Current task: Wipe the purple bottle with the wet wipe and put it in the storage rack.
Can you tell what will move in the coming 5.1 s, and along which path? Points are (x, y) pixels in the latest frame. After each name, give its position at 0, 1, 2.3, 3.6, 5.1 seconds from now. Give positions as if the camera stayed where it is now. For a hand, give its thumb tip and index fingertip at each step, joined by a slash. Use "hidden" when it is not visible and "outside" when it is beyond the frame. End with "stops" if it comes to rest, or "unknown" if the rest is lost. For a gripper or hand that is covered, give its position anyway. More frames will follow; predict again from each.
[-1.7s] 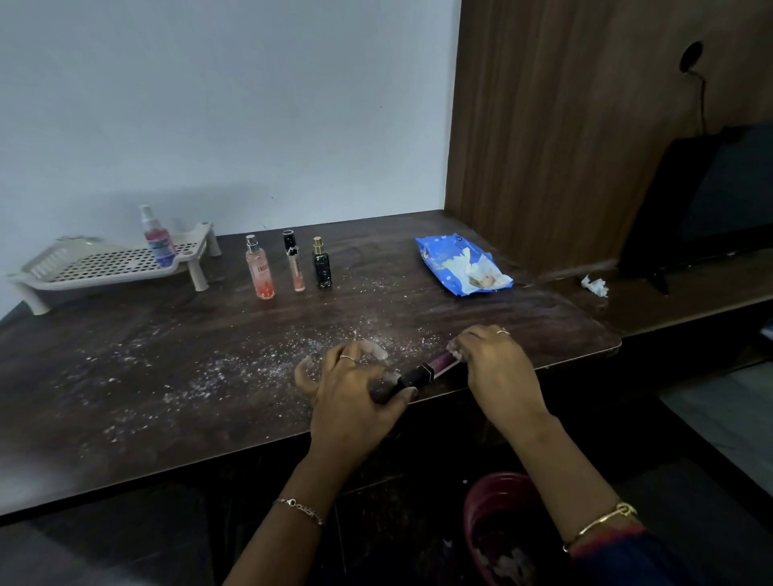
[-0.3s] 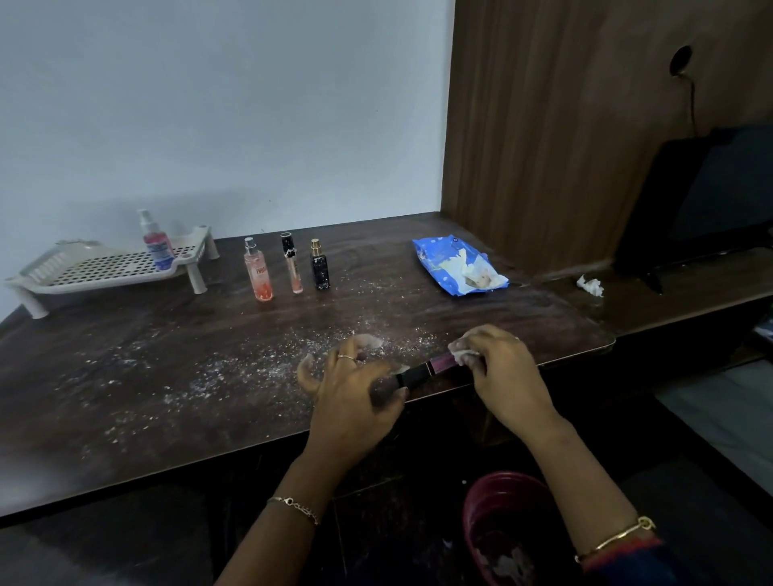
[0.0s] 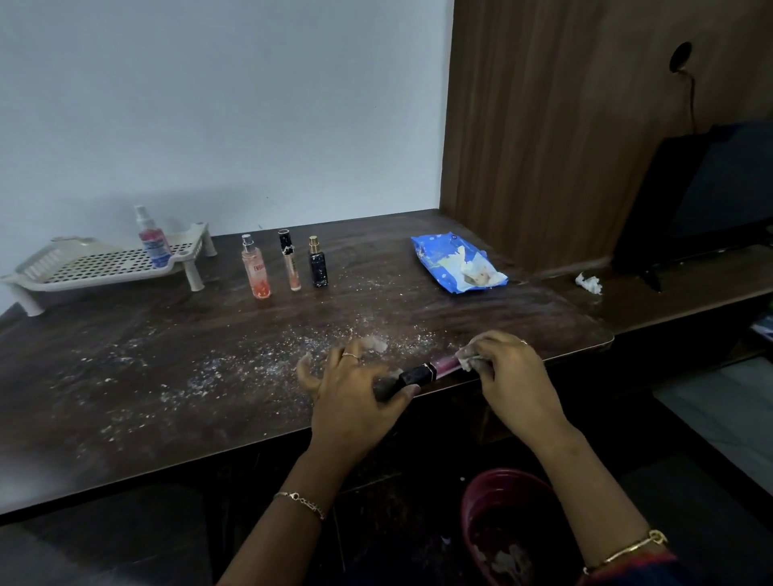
purple lip gloss bottle with black cap: (431, 371) (424, 369) (396, 331) (62, 232) (124, 243)
crumpled white wet wipe: (467, 356) (448, 350) (450, 304) (140, 282) (169, 286)
left hand: (418, 384)/(398, 381) (416, 383)/(396, 385) (373, 350)/(369, 365) (36, 205)/(27, 207) (121, 185)/(114, 167)
right hand: (481, 365)/(461, 362) (460, 349)/(444, 349) (465, 309)/(449, 303) (131, 282)/(141, 277) (161, 284)/(168, 280)

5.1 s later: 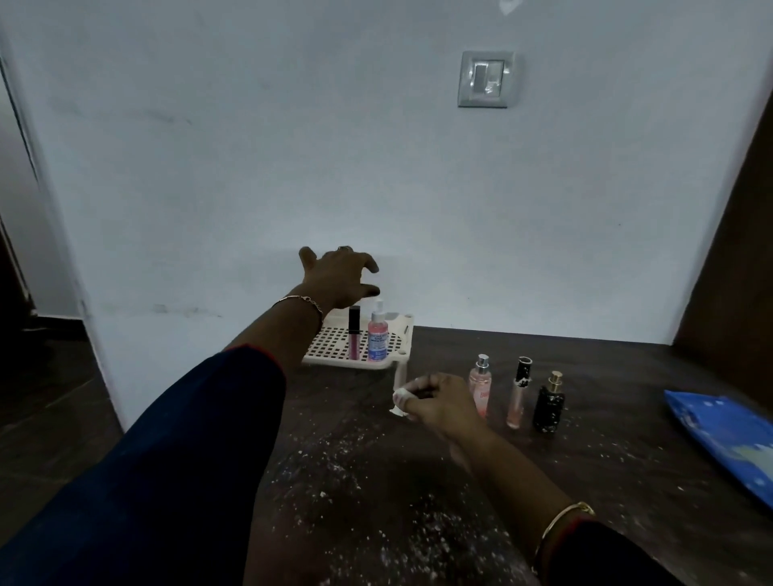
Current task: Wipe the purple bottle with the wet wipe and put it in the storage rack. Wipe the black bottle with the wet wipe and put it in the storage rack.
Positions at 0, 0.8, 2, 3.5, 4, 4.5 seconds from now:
black bottle with gold sprayer: (550, 406) (550, 406) outside outside stops
crumpled white wet wipe: (401, 401) (619, 471) outside outside outside outside
left hand: (381, 286)/(376, 266) (550, 367)/(570, 362) outside outside outside outside
right hand: (394, 397)/(401, 393) (614, 466)/(613, 454) outside outside outside outside

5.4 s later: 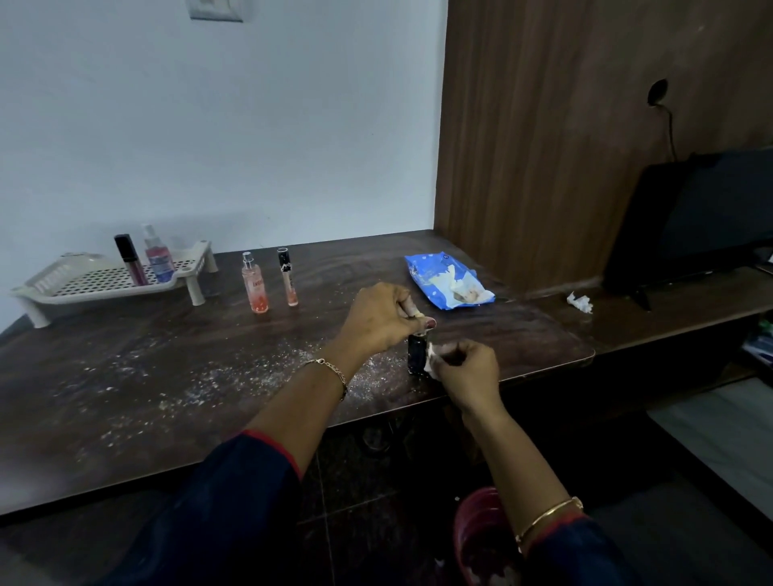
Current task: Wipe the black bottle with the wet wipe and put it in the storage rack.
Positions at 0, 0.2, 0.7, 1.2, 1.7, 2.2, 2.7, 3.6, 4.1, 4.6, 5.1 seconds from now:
black bottle with gold sprayer: (417, 352) (417, 352) (419, 352) (418, 352) (417, 351) (420, 354) (420, 352) (417, 354) (417, 356) (412, 343) (397, 342)
crumpled white wet wipe: (431, 360) (435, 330) (433, 324) (436, 331) (430, 321) (434, 332) (434, 357) (426, 374) (430, 372) (464, 356) (430, 338)
left hand: (432, 324)/(414, 322) (431, 325)/(413, 322) (432, 325)/(414, 324) (417, 327)/(423, 316) (417, 326)/(422, 318) (426, 326)/(423, 318) (432, 324)/(422, 317) (437, 324)/(412, 323) (438, 326)/(416, 323) (401, 325)/(398, 315) (373, 326)/(371, 330)
right hand: (429, 357)/(432, 358) (430, 334)/(431, 335) (428, 330)/(429, 327) (437, 335)/(439, 331) (429, 328)/(426, 322) (431, 334)/(433, 334) (441, 353)/(441, 353) (430, 370)/(436, 379) (433, 370)/(440, 373) (468, 358)/(468, 344) (446, 351)/(432, 335)

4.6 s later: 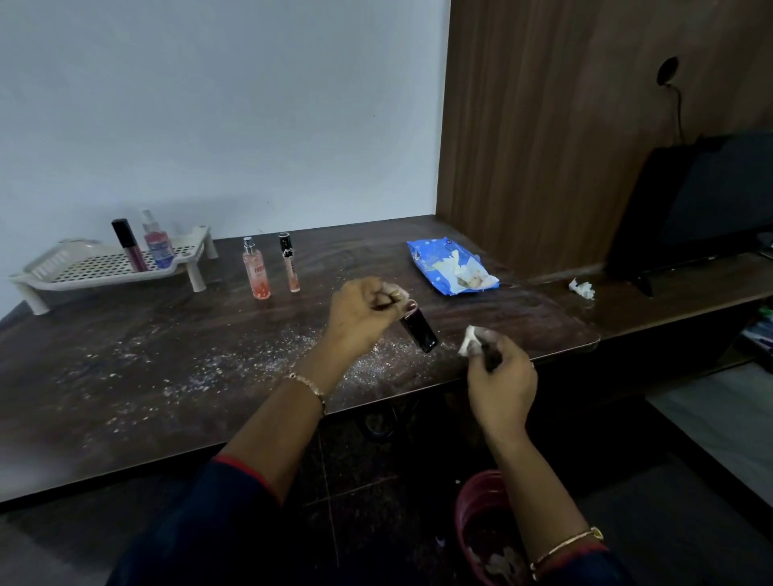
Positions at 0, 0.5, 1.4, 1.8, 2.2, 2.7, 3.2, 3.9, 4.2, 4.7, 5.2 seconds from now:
black bottle with gold sprayer: (418, 327) (403, 327) (373, 314) (373, 318) (372, 322) (378, 319) (375, 315) (365, 311) (362, 315) (363, 318) (353, 314)
crumpled white wet wipe: (470, 341) (437, 323) (384, 308) (407, 314) (427, 311) (401, 316) (408, 307) (392, 300) (388, 301) (418, 289) (385, 297)
left hand: (406, 309)/(404, 299) (378, 310)/(376, 315) (364, 305)/(364, 306) (348, 312)/(347, 314) (343, 317)/(339, 321) (352, 305)/(348, 318) (353, 307)/(348, 312) (343, 302)/(336, 311) (340, 305)/(335, 317) (340, 307)/(330, 326) (334, 307)/(329, 326)
right hand: (474, 342)/(473, 329) (452, 335)/(438, 320) (399, 329)/(385, 311) (423, 347)/(406, 316) (435, 311)/(422, 300) (404, 334)/(392, 302) (404, 331)/(408, 318) (380, 315)/(381, 289) (394, 325)/(381, 299) (431, 305)/(410, 281) (396, 318)/(384, 296)

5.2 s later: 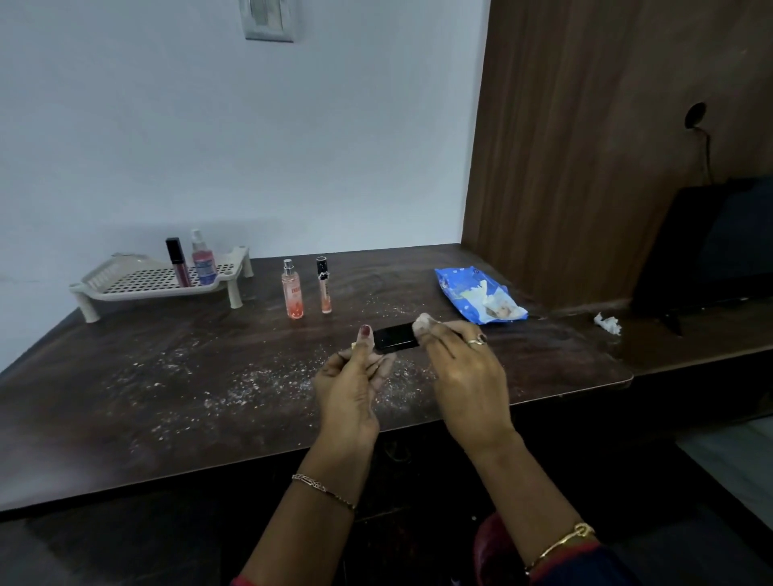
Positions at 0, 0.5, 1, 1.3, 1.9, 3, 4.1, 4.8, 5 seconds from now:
black bottle with gold sprayer: (391, 340) (384, 326) (335, 331) (302, 335) (323, 332) (315, 352) (315, 314) (225, 311) (156, 276)
crumpled white wet wipe: (423, 325) (368, 333) (339, 345) (353, 314) (344, 303) (338, 330) (299, 332) (267, 297) (236, 294)
left hand: (373, 332)/(369, 351) (356, 321)/(355, 338) (308, 325)/(315, 340) (277, 332)/(294, 349) (302, 338)/(315, 357) (298, 361)/(311, 373) (296, 352)/(304, 354) (197, 317)/(209, 334) (127, 265)/(127, 289)
right hand: (433, 346)/(422, 323) (378, 352)/(369, 333) (357, 360)/(345, 347) (372, 332)/(356, 316) (350, 306)/(343, 291) (355, 349)/(341, 334) (317, 328)/(307, 326) (273, 291)/(262, 284) (237, 291)/(232, 288)

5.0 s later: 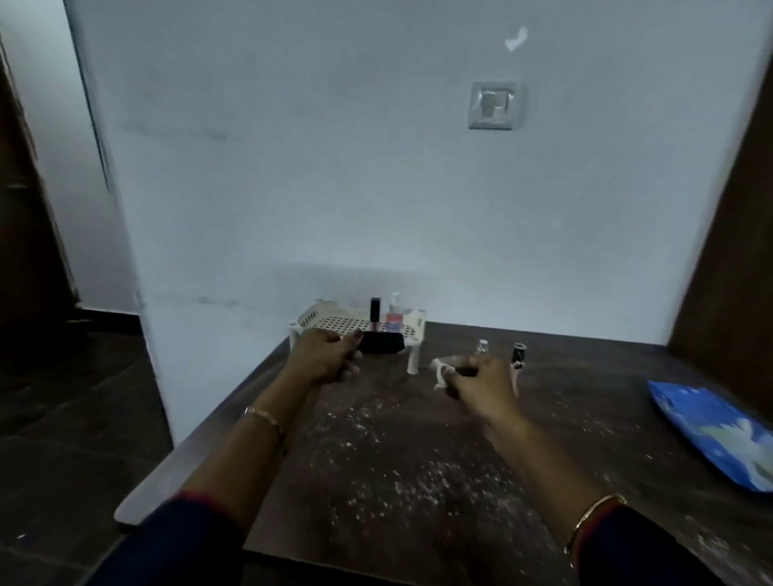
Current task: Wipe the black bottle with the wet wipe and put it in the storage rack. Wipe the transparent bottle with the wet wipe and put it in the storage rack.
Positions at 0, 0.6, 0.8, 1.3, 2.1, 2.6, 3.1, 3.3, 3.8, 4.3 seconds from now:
black bottle with gold sprayer: (379, 343) (352, 322) (355, 326) stops
slim transparent bottle with black cap: (516, 367) (516, 367) (516, 367) (516, 367) (516, 367) (518, 374) (494, 430) (490, 445) stops
crumpled white wet wipe: (440, 373) (408, 358) (403, 364) (413, 377) (545, 404) (577, 405) (558, 416) (540, 407) (524, 406) (491, 410)
left hand: (359, 329)/(356, 352) (354, 296)/(339, 303) (359, 303)/(345, 306) (362, 299)/(339, 297) (522, 335)/(517, 327) (528, 342)/(517, 341) (516, 388)/(491, 380) (512, 403)/(488, 395) (501, 420)/(482, 377) (491, 419)/(478, 409)
right hand: (442, 370)/(436, 366) (409, 351)/(407, 349) (404, 358)/(402, 357) (415, 372)/(411, 368) (545, 400)/(546, 399) (575, 397)/(580, 398) (563, 415)/(561, 408) (546, 406)/(544, 400) (527, 402)/(519, 389) (496, 408)/(490, 402)

